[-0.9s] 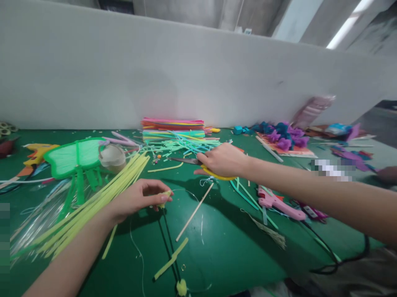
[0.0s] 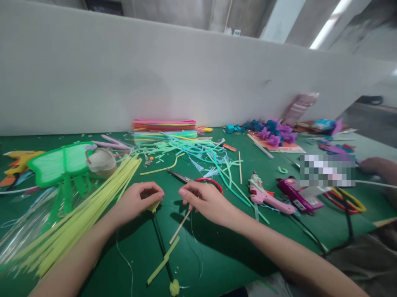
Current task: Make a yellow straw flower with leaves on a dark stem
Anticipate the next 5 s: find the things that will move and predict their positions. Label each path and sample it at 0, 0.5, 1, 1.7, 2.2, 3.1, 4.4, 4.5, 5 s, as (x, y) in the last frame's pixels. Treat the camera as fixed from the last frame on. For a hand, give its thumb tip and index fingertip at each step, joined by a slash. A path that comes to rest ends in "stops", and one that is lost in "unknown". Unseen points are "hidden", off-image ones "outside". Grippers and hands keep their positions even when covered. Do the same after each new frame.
yellow straw flower with leaves on a dark stem: (153, 206) (147, 209) (153, 204) (154, 202) (154, 202) (157, 201) (163, 199) stops
pink hot glue gun: (265, 197) (265, 197) (265, 197) (265, 197) (265, 197) (264, 180) (194, 174) stops
left hand: (166, 195)/(163, 200) (162, 197)/(161, 203) (158, 203)/(161, 197) (159, 201)/(157, 198) (160, 203)/(157, 198) (167, 202)/(162, 198) stops
right hand: (181, 191)/(180, 195) (174, 198)/(173, 204) (172, 190)/(173, 198) (159, 200)/(161, 196) (169, 202)/(168, 198) (264, 188)/(266, 177) (195, 187)/(195, 185) stops

